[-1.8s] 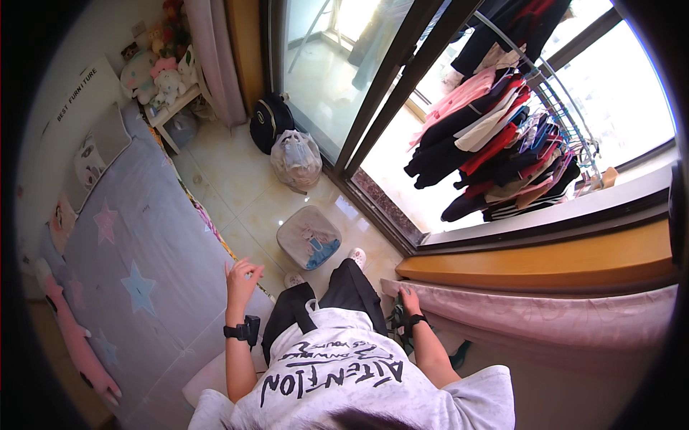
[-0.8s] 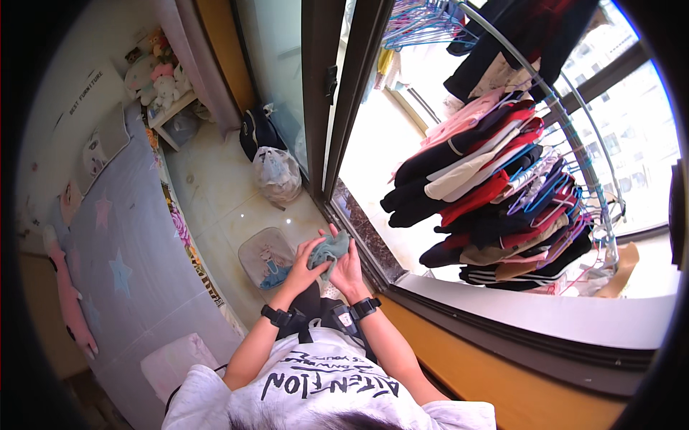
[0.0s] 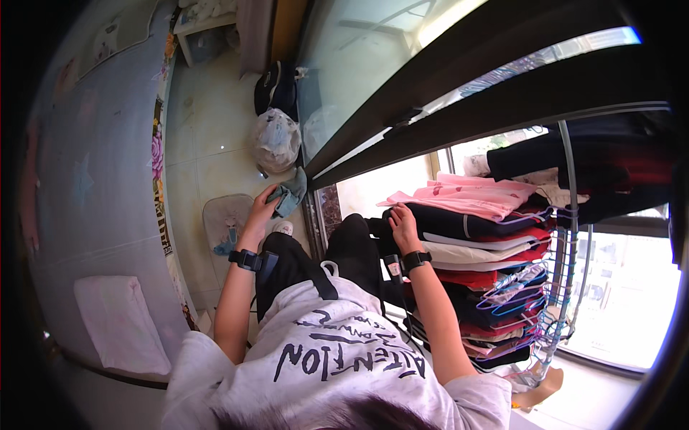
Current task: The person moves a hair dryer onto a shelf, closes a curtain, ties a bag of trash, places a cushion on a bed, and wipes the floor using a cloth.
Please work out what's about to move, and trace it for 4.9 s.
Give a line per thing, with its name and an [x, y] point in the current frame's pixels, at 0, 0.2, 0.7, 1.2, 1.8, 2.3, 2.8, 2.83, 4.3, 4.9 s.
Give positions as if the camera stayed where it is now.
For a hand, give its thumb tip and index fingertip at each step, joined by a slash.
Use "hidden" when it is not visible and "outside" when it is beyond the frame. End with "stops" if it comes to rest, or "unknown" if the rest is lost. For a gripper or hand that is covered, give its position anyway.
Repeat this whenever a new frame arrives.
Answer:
green cleaning cloth: [289, 193] [283, 196] [329, 232] [313, 247] [319, 237] [315, 233] [266, 280] [261, 287] [137, 179] [109, 150]
left hand: [280, 195]/[281, 183] [280, 196]/[281, 187] [321, 242]/[316, 236] [309, 250]/[307, 247] [310, 240]/[312, 237] [309, 238]/[310, 232] [266, 293]/[265, 286] [262, 300]/[259, 292] [127, 182]/[133, 177] [101, 154]/[107, 150]
right hand: [400, 206]/[398, 200] [434, 182]/[430, 182] [435, 164]/[437, 161] [423, 158]/[422, 145] [445, 188]/[452, 175] [399, 173]/[400, 172] [341, 219]/[326, 202] [333, 219]/[320, 203] [269, 145]/[273, 148] [244, 139]/[246, 142]

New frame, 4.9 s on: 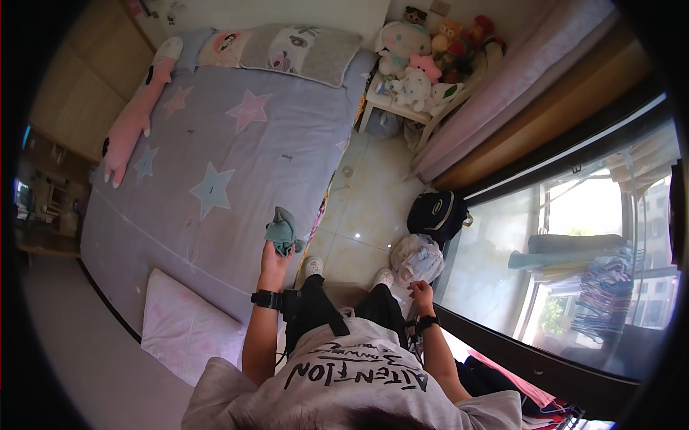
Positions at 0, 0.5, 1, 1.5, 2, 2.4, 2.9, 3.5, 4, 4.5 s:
green cleaning cloth: [282, 231] [334, 218] [319, 172] [262, 189] [292, 198] [314, 216] [303, 247] [281, 221] [256, 201] [263, 218]
left hand: [272, 230]/[278, 227] [322, 215]/[326, 213] [308, 164]/[313, 167] [255, 180]/[260, 184] [288, 189]/[292, 192] [303, 209]/[310, 209] [293, 240]/[299, 237] [271, 218]/[277, 216] [245, 199]/[253, 196] [253, 218]/[258, 213]
right hand: [411, 283]/[410, 284] [439, 285]/[436, 286] [427, 314]/[423, 314] [386, 215]/[385, 213] [484, 167]/[428, 171] [612, 387]/outside outside [407, 273]/[408, 278] [401, 305]/[398, 306] [401, 274]/[399, 278]

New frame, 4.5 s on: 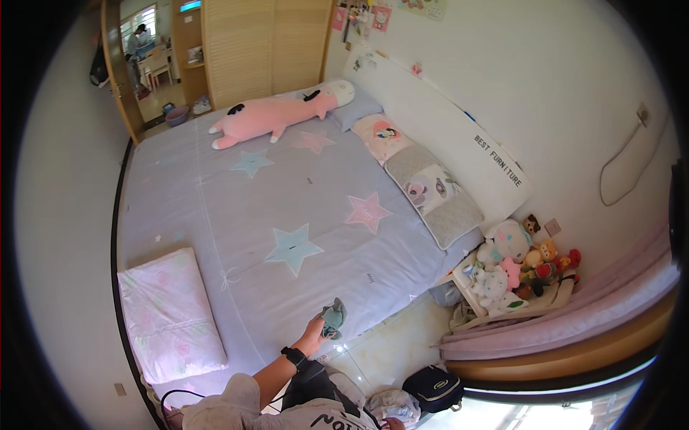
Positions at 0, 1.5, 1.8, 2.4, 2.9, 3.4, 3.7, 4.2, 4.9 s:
green cleaning cloth: [334, 318] [223, 369] [221, 388] [242, 388] [195, 356] [235, 379] [248, 391] [244, 384] [243, 373]
left hand: [327, 313]/[332, 311] [220, 369]/[222, 366] [218, 391]/[217, 383] [231, 380]/[238, 383] [192, 350]/[197, 353] [234, 373]/[240, 377] [247, 383]/[252, 388] [240, 375]/[246, 379] [240, 365]/[247, 368]
right hand: [386, 420]/[381, 421] outside outside outside outside outside outside outside outside

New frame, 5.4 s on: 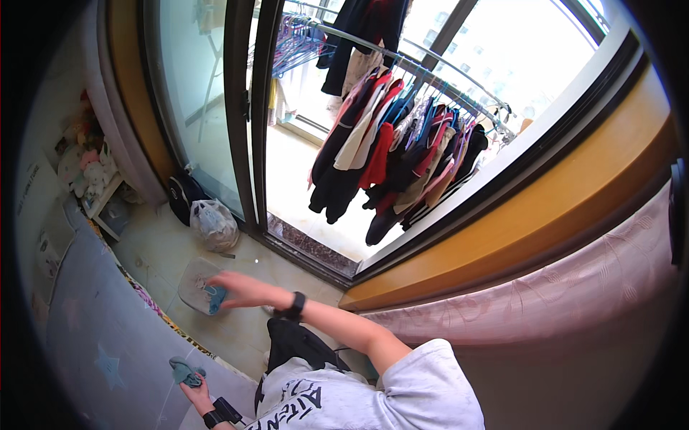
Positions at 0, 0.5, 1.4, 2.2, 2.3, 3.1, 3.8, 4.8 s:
green cleaning cloth: [185, 372] [176, 356] [140, 372] [133, 372] [137, 369] [103, 254] [137, 253] [130, 229]
left hand: [177, 373]/[180, 368] [170, 364]/[172, 358] [134, 376]/[137, 373] [126, 375]/[130, 373] [131, 372]/[134, 370] [98, 252]/[102, 253] [132, 255]/[136, 253] [125, 231]/[128, 229]

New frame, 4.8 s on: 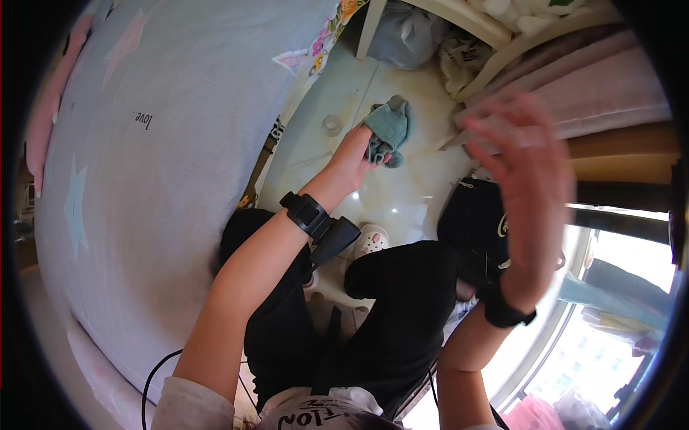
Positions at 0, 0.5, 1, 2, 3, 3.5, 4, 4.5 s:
green cleaning cloth: [389, 129] [378, 113] [394, 110] [400, 139] [385, 134] [387, 145] [386, 149] [399, 120]
left hand: [379, 115]/[388, 121] [366, 100]/[380, 102] [369, 96]/[380, 101] [400, 131]/[398, 126] [397, 95]/[382, 86] [393, 81]/[391, 78] [409, 97]/[399, 84] [383, 101]/[343, 69]
right hand: [520, 139]/[503, 105] [397, 115]/[405, 100] [414, 102]/[416, 97] [421, 111]/[416, 114] [402, 120]/[386, 111] [379, 136]/[363, 134] [377, 136]/[353, 129] [429, 115]/[404, 105]

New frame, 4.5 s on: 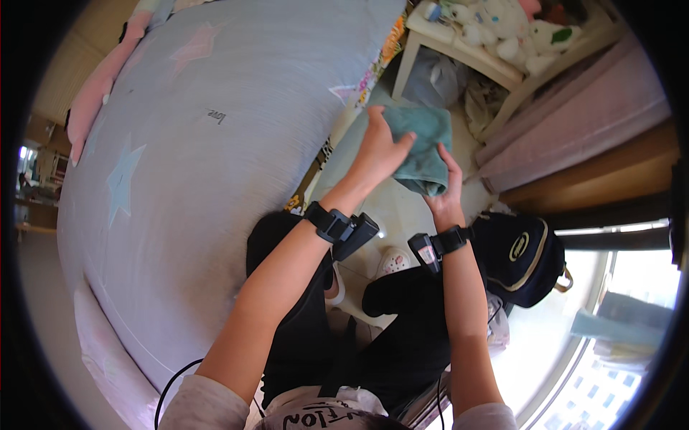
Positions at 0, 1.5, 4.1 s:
green cleaning cloth: [421, 145] [469, 248] [400, 156]
left hand: [409, 128]/[381, 103] [403, 73]/[407, 80] unknown
right hand: [445, 142]/[425, 135] [484, 243]/[477, 236] [413, 281]/[412, 287]

